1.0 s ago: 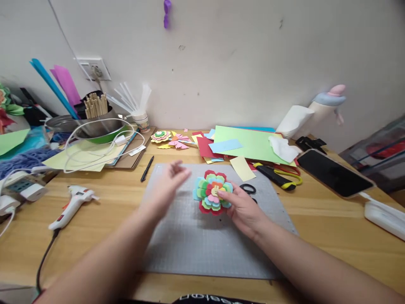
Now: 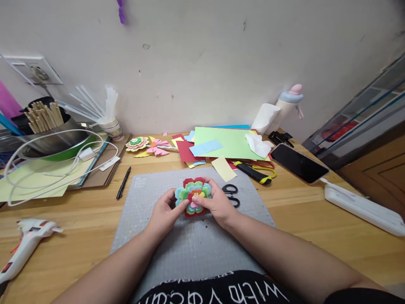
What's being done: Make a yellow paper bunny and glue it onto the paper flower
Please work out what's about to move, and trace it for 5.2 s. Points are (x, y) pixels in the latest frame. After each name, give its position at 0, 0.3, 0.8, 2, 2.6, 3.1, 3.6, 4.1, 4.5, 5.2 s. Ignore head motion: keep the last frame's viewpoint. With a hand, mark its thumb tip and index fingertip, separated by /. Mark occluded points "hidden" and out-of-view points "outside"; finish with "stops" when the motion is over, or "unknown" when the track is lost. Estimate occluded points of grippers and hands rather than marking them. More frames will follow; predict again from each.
layered multicolored paper flower: (194, 198) (194, 198) (184, 198) (180, 197) (184, 202) (183, 201) (182, 198) (185, 199) (180, 198) (189, 189)
left hand: (190, 200)/(187, 198) (191, 202)/(186, 194) (190, 200)/(186, 196) (186, 198)/(182, 198) (191, 203)/(186, 204) (189, 201)/(184, 202) (187, 200)/(184, 196) (188, 200)/(186, 199) (184, 199)/(183, 203) (175, 188)/(172, 178)
right hand: (193, 198)/(199, 183) (192, 200)/(201, 183) (202, 194)/(203, 188) (218, 170)/(216, 175) (197, 192)/(195, 195) (219, 175)/(217, 177) (199, 192)/(201, 185) (189, 204)/(189, 198) (192, 204)/(192, 196) (197, 189)/(194, 187)

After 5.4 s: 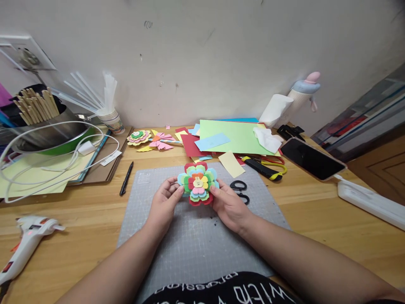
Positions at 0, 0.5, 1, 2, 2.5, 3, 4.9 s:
layered multicolored paper flower: (198, 184) (197, 187) (178, 180) (168, 175) (169, 178) (169, 180) (184, 185)
black-handled scissors: (236, 191) (236, 191) (236, 191) (239, 195) (245, 195) stops
left hand: (185, 186)/(182, 178) (185, 186)/(182, 178) (176, 186)/(173, 186) (167, 176)/(165, 175) (170, 178)/(168, 177) (169, 178)/(168, 177) (181, 185)/(180, 180)
right hand: (210, 185)/(205, 180) (205, 191)/(201, 183) (211, 188)/(210, 179) (240, 200)/(235, 190) (207, 203)/(202, 186) (196, 240)/(189, 207) unknown

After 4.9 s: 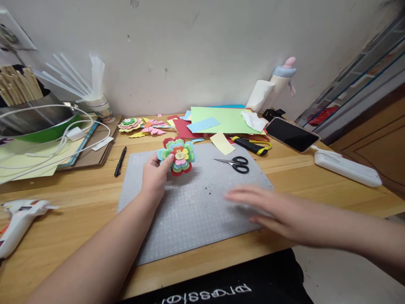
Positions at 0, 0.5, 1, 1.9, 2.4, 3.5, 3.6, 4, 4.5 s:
layered multicolored paper flower: (177, 156) (186, 162) (187, 169) (193, 158) (195, 158) (190, 172) (193, 167) (193, 170) (193, 173)
left hand: (174, 154)/(172, 154) (183, 159)/(181, 155) (190, 168)/(191, 169) (176, 156)/(179, 162) (180, 158)/(181, 160) (187, 165)/(185, 162) (186, 163)/(186, 159) (193, 170)/(190, 167) (196, 174)/(194, 168)

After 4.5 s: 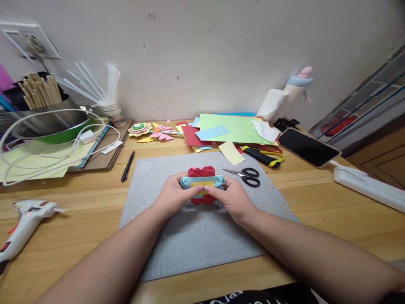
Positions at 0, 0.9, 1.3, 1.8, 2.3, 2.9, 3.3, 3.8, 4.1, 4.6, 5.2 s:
layered multicolored paper flower: (202, 185) (209, 175) (204, 170) (205, 168) (207, 168) (207, 170) (210, 171) (207, 172) stops
left hand: (205, 186)/(202, 179) (194, 180)/(199, 177) (193, 177)/(200, 172) (197, 178)/(201, 171) (205, 187)/(203, 171) (210, 198)/(207, 172) (186, 172)/(188, 170) (190, 174)/(191, 180) (190, 173)/(191, 179) stops
right hand: (204, 187)/(205, 185) (211, 173)/(207, 169) (216, 172)/(206, 169) (225, 165)/(210, 166) (224, 165)/(215, 166) (222, 164)/(211, 164) (215, 173)/(211, 166) (213, 174)/(208, 166) (213, 174)/(208, 166) (212, 175)/(207, 167) (215, 171)/(208, 167)

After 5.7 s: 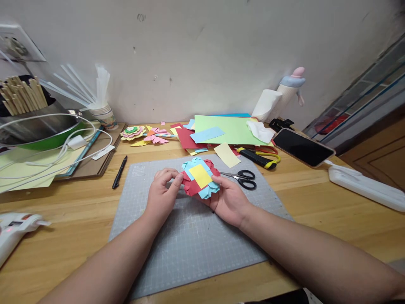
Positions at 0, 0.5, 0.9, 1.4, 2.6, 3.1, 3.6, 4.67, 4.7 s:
layered multicolored paper flower: (201, 177) (195, 172) (188, 174) (195, 187) (199, 187) (202, 183) (200, 183) (195, 182) (194, 180)
left hand: (182, 175)/(183, 182) (203, 200)/(194, 171) (186, 175)/(186, 170) (198, 190)/(196, 186) (190, 179)/(196, 179) (182, 172)/(189, 175) (192, 181)/(185, 169) (191, 178)/(193, 176) (190, 178)/(193, 176)
right hand: (210, 177)/(205, 173) (209, 180)/(201, 175) (206, 181)/(209, 171) (199, 192)/(199, 184) (205, 180)/(200, 180) (208, 179)/(198, 186) (204, 182)/(199, 185) (204, 178)/(198, 175) (204, 177)/(198, 174)

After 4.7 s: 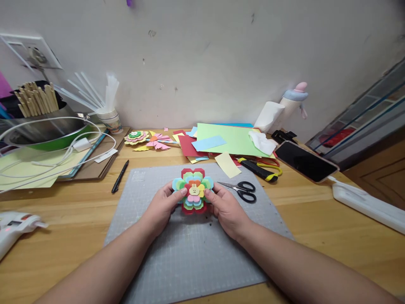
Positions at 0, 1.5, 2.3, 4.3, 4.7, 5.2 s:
layered multicolored paper flower: (193, 191) (161, 180) stops
stack of colored paper sheets with green top: (230, 140) (228, 137) (226, 132) stops
left hand: (189, 188)/(192, 185) (154, 172)/(148, 164) (155, 173)/(151, 165) unknown
right hand: (203, 189)/(198, 184) (233, 151)/(227, 146) (229, 142)/(224, 132) (224, 145)/(218, 136) stops

